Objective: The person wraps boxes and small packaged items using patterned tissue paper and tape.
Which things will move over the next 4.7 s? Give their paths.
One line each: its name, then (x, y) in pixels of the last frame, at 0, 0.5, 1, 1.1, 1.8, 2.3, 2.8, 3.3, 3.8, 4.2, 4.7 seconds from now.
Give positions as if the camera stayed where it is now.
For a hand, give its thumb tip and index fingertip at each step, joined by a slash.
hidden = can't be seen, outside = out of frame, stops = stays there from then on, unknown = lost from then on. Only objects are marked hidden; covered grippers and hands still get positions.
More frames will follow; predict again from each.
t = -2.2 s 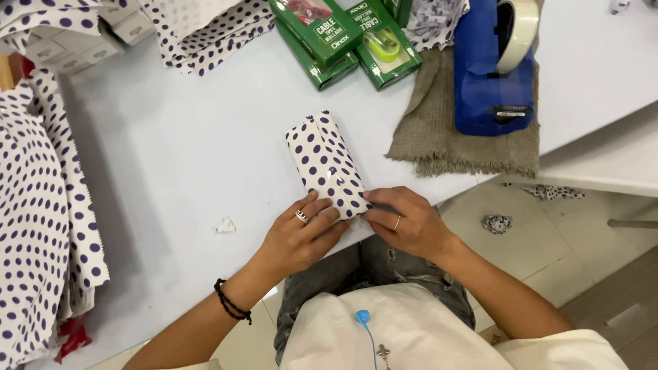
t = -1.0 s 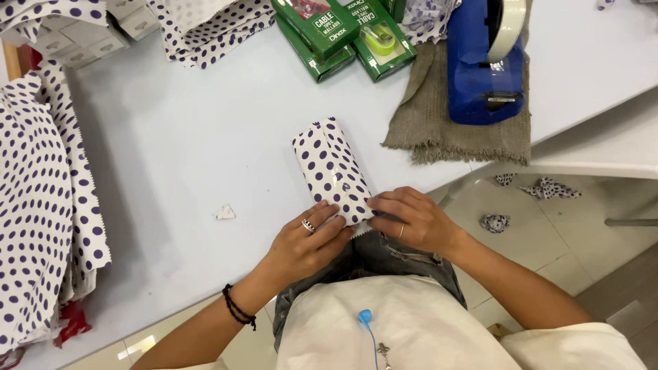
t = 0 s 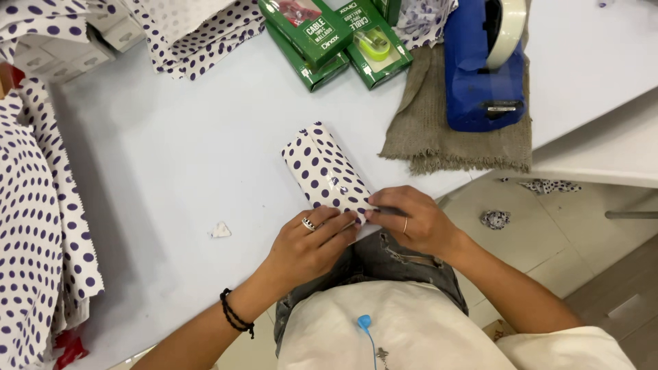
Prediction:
box wrapped in polka-dot paper: (327, 175) (356, 136) (371, 131) stops
strip of clear tape: hidden hidden (507, 76) (500, 80) (477, 118) (478, 122) (491, 107) (479, 130) (476, 132) stops
left hand: (353, 232)/(358, 229) (380, 189)/(398, 182) (385, 189)/(406, 184) (384, 190)/(404, 184) (388, 188)/(406, 182) stops
right hand: (379, 216)/(367, 215) (488, 128)/(494, 119) (521, 84)/(507, 99) (517, 89)/(503, 105) (474, 136)/(469, 132) (482, 136)/(475, 133) (499, 130)/(491, 131) (481, 151)/(469, 151) (468, 159)/(469, 148) (467, 158)/(470, 145) (452, 167)/(462, 145)

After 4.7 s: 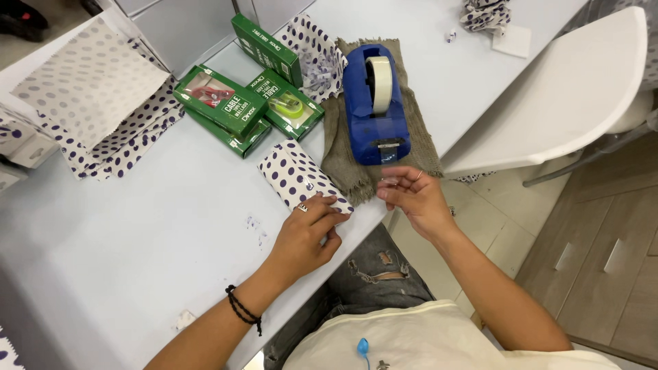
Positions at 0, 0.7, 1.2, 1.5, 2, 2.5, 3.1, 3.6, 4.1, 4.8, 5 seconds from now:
strip of clear tape: (389, 161) (372, 175) hidden hidden hidden hidden hidden hidden hidden hidden hidden
left hand: (334, 227)/(347, 218) (333, 227)/(348, 219) (332, 228)/(338, 213) (332, 230)/(334, 214) (330, 233)/(334, 218) (330, 233)/(332, 219) (326, 235)/(334, 219) (324, 236)/(334, 218) stops
right hand: (380, 193)/(382, 172) (378, 157)/(371, 172) (367, 221)/(365, 222) (362, 267)/(360, 256) (336, 232)/(349, 227) (342, 243)/(349, 236) (341, 228)/(348, 228) (336, 228)/(345, 227) (342, 226)/(352, 229) (335, 229)/(347, 227) (333, 230)/(344, 226)

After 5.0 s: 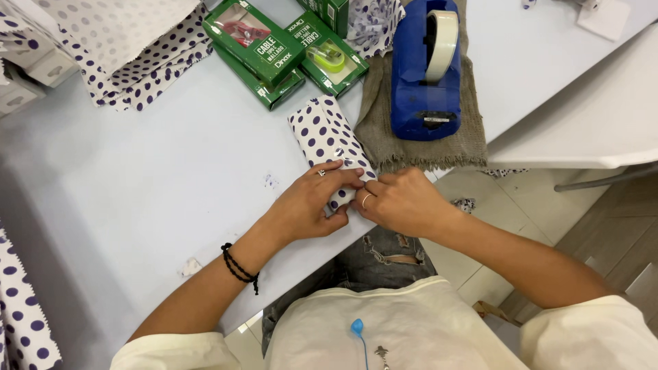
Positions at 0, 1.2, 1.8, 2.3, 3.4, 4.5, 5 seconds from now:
box wrapped in polka-dot paper: (331, 150) (331, 148) (332, 148) (335, 157) (307, 235) (313, 238) (308, 241)
left hand: (345, 210)/(361, 184) (360, 202)/(365, 194) (348, 208)/(348, 200) (320, 220)/(300, 167) (295, 254)/(272, 239) (297, 264)/(281, 249) (296, 266)/(285, 253)
right hand: (359, 200)/(371, 199) (379, 196)/(371, 190) (374, 191)/(381, 175) (359, 199)/(368, 173) (320, 244)/(309, 235) (329, 270)/(352, 213) (332, 249)/(333, 238)

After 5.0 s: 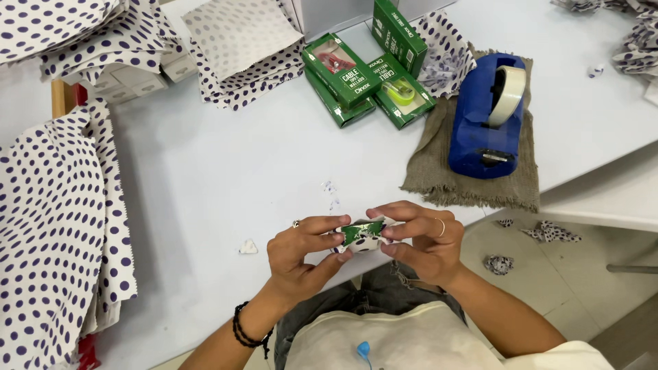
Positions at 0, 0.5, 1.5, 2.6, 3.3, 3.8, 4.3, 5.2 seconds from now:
box wrapped in polka-dot paper: (364, 235) (367, 234) (363, 235) (420, 226) (424, 223) (426, 219) (434, 221) (434, 221)
strip of clear tape: hidden hidden hidden hidden (492, 161) (486, 184) (473, 181) (461, 207)
left hand: (348, 255)/(343, 241) (346, 241)/(331, 239) (345, 246)/(347, 235) (422, 194)/(424, 180) (432, 193)/(434, 185) (428, 187)/(428, 180) (428, 193)/(478, 154) (465, 203)/(457, 205)
right hand: (383, 248)/(386, 237) (383, 238)/(395, 208) (375, 241)/(378, 230) (512, 160)/(509, 153) (498, 161)/(491, 171) (501, 177)/(482, 199) (480, 171)/(468, 187) (471, 197)/(448, 214)

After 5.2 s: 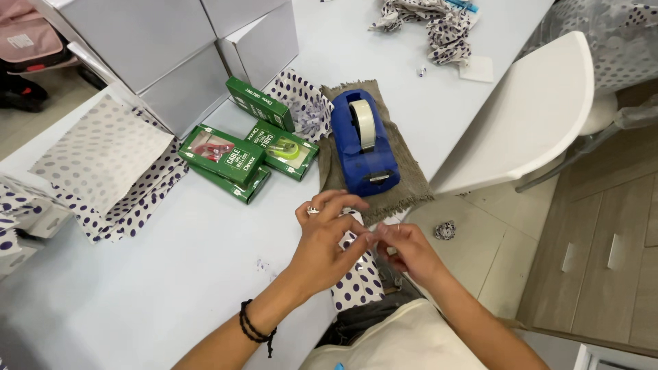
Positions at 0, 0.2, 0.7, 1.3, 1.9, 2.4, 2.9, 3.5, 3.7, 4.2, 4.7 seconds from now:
box wrapped in polka-dot paper: (356, 267) (356, 267) (356, 267) (356, 267) (356, 267) (331, 284) (314, 314) (306, 319) (308, 316) (310, 311) (316, 312)
strip of clear tape: (374, 236) (378, 241) (376, 258) (375, 260) (391, 232) (385, 212) (302, 205) (305, 270) (300, 279) (309, 278) (306, 282)
left hand: (372, 237)/(368, 241) (366, 251)/(359, 252) (367, 263)/(360, 263) (370, 272)/(362, 269) (324, 235)/(308, 206) (313, 258)/(305, 242) (292, 289)/(297, 282) (297, 305)/(288, 291) (303, 303)/(289, 293) (307, 300)/(290, 281) (309, 304)/(295, 298)
right hand: (379, 221)/(370, 242) (398, 221)/(392, 217) (382, 262)/(382, 256) (381, 268)/(377, 258) (394, 238)/(398, 218) (348, 282)/(388, 210) (312, 277)/(313, 208) (312, 265)/(314, 260) (308, 257)/(322, 264) (314, 262)/(328, 272) (315, 273)/(333, 262)

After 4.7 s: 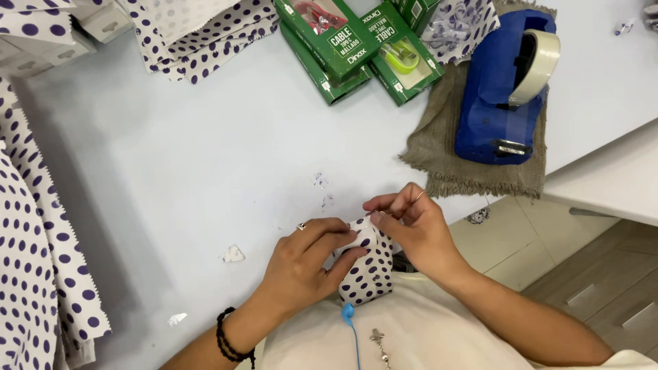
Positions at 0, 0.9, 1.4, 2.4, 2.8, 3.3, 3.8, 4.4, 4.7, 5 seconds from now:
box wrapped in polka-dot paper: (366, 259) (339, 240) (207, 181) (162, 156) stops
green box with red cable: (327, 29) (327, 29) (327, 29) (329, 31) (383, 14) (304, 216) (305, 213) (301, 223) (297, 218) (296, 211)
polka-dot tissue paper sheet: (195, 12) (195, 12) (195, 12) outside (241, 108) (289, 209) (302, 224) (288, 216) (286, 202) (286, 202)
left hand: (364, 249)/(352, 237) (298, 229)/(290, 215) (186, 232)/(135, 204) (186, 30)/(187, 19) (282, 180)/(295, 155) (297, 278)/(301, 274) (294, 286)/(297, 280) (285, 276)/(279, 273) (279, 250)/(275, 249) (272, 231)/(259, 214)
right hand: (374, 216)/(400, 214) (350, 210)/(319, 223) (245, 198)/(241, 168) (324, 76)/(349, 20) (390, 124)/(440, 43) (341, 231)/(316, 213) (337, 199)/(326, 183) (354, 296)/(323, 232) (338, 226)/(348, 219) (335, 222)/(340, 209)

